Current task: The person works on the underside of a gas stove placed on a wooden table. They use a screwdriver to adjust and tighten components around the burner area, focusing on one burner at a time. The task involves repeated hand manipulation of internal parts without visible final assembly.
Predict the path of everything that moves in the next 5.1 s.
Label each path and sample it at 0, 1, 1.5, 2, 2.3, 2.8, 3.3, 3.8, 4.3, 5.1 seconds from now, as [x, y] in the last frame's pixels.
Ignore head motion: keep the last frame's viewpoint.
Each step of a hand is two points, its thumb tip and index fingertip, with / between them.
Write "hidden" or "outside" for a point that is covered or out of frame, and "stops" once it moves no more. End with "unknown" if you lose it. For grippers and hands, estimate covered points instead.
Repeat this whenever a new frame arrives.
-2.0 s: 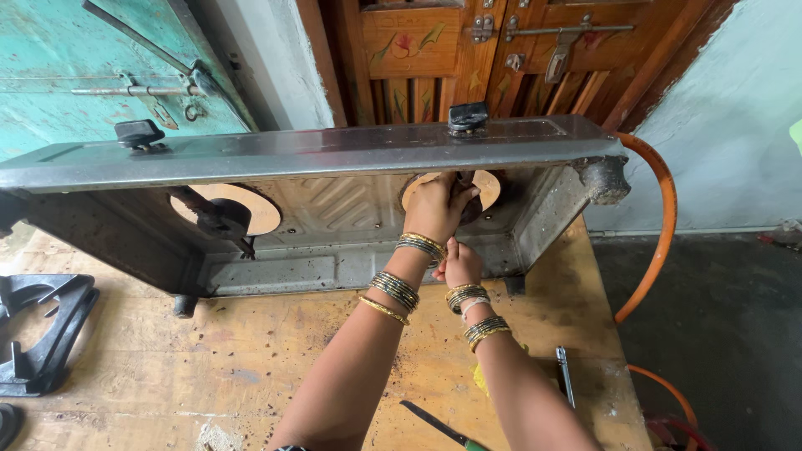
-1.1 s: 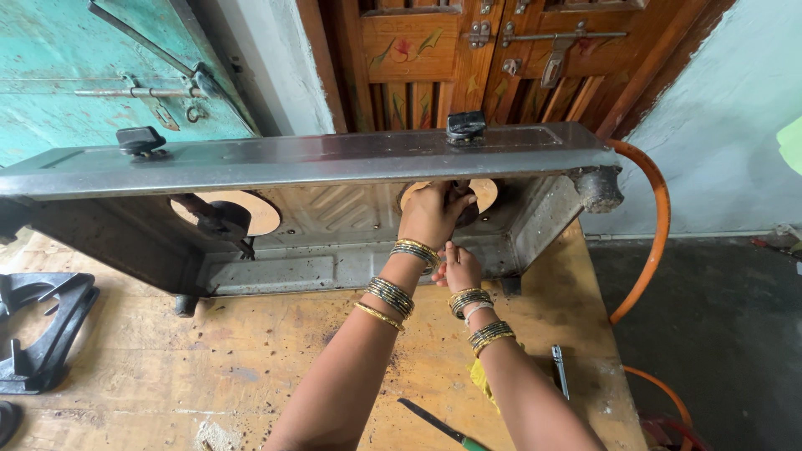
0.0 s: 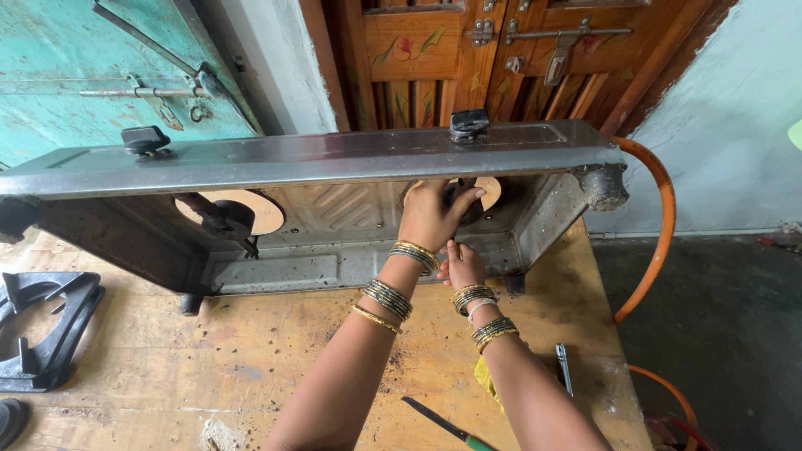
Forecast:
left hand: [482, 192]/[465, 183] [475, 197]/[459, 182] [469, 190]/[449, 186] [473, 186]/[454, 185] [473, 186]/[455, 186] [471, 187]/[458, 179] [471, 192]/[455, 179] [473, 192]/[458, 188] stops
right hand: [449, 241]/[441, 254] [448, 241]/[440, 254] [450, 241]/[444, 256] [452, 236]/[443, 252] [453, 235]/[443, 252] [454, 240]/[445, 248] [460, 239]/[445, 249] [460, 241]/[452, 249] [448, 246]/[450, 248] [444, 249]/[459, 244]

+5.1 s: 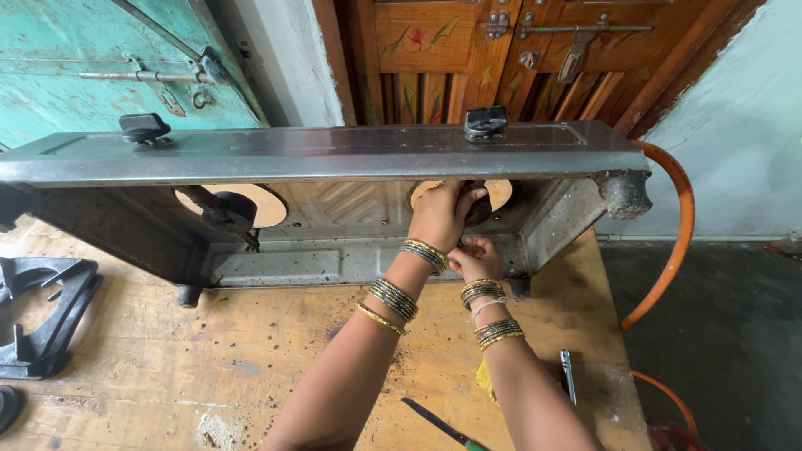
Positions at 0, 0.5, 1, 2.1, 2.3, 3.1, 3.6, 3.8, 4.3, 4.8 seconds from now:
right hand: [450, 248]/[465, 243] [450, 244]/[461, 244] [454, 245]/[461, 241] [458, 241]/[461, 242] [460, 239]/[460, 243] [455, 250]/[460, 252] [456, 248]/[455, 246] [452, 245]/[456, 247] [457, 238]/[451, 250] [460, 239]/[448, 247]

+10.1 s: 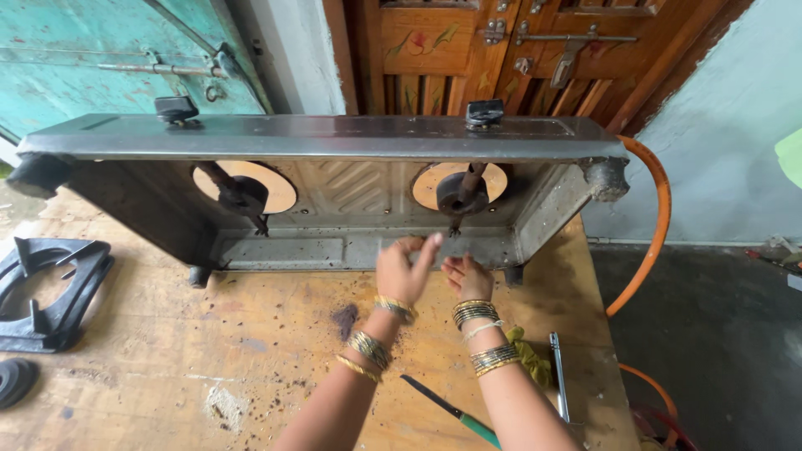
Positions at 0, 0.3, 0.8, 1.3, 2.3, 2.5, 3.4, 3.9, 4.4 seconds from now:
left hand: [436, 243]/[431, 255] [401, 279]/[376, 260] [335, 262]/[334, 244] [307, 213]/[303, 194] [284, 212]/[287, 202] [278, 211]/[282, 201] [261, 201]/[266, 191] [249, 193]/[258, 186] [210, 213]/[209, 204]
right hand: [467, 253]/[455, 259] [451, 259]/[441, 250] [400, 262]/[392, 261] [358, 259]/[356, 266] [310, 261]/[319, 278] [301, 259]/[310, 277] [303, 250]/[309, 263] [296, 239]/[300, 254] [319, 252]/[316, 268]

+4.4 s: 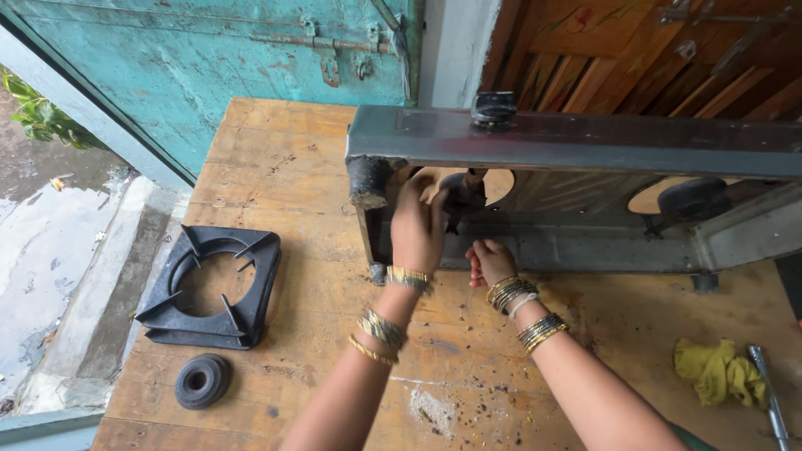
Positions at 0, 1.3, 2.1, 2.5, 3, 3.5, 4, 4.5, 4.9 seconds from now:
green-handled knife: [642, 391] [642, 391] [642, 391] [642, 391] [642, 391] [642, 391] [642, 391] [561, 367] [540, 335]
left hand: [441, 195]/[430, 185] [449, 229]/[458, 234] [443, 223]/[456, 235] [445, 232]/[452, 239] [430, 264]/[428, 254] [417, 266]/[420, 248] [400, 275]/[388, 240] [422, 289]/[431, 276] [429, 296]/[442, 282]
right hand: [474, 240]/[469, 257] [483, 183]/[484, 171] [480, 180]/[483, 167] [505, 208]/[506, 220] [438, 239]/[442, 254] [431, 236]/[440, 254] [433, 275]/[438, 268] [557, 353]/[559, 346] [533, 308]/[524, 286]

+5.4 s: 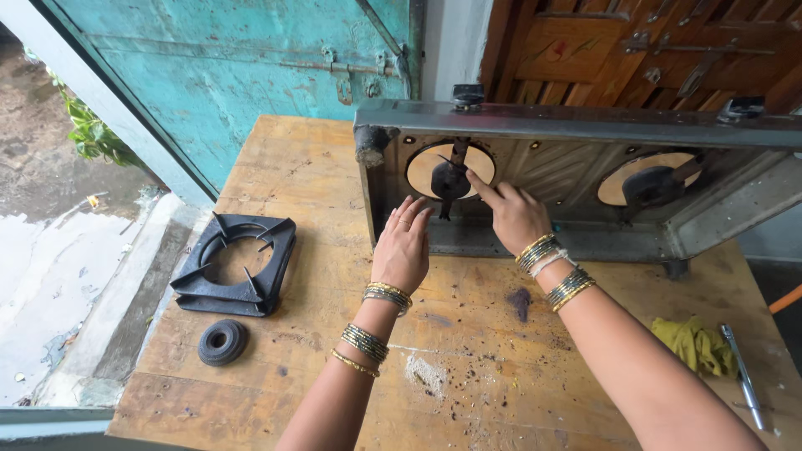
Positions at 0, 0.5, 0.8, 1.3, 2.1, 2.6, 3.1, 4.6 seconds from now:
green-handled knife: [474, 179] [477, 174] [475, 177] [476, 173] [465, 176] [460, 170] [456, 182] [462, 168]
left hand: [424, 232]/[430, 208] [419, 191]/[425, 134] [415, 183]/[428, 128] [406, 174]/[430, 119] [410, 172]/[431, 116] [414, 167]/[432, 116] [414, 167]/[436, 115] [451, 169]/[429, 114]
right hand: [502, 198]/[467, 171] [507, 192]/[475, 169] [506, 195]/[475, 170] [507, 196]/[473, 174] [496, 197]/[466, 173] [478, 205]/[462, 168] [465, 214]/[461, 177] [428, 200]/[467, 172]

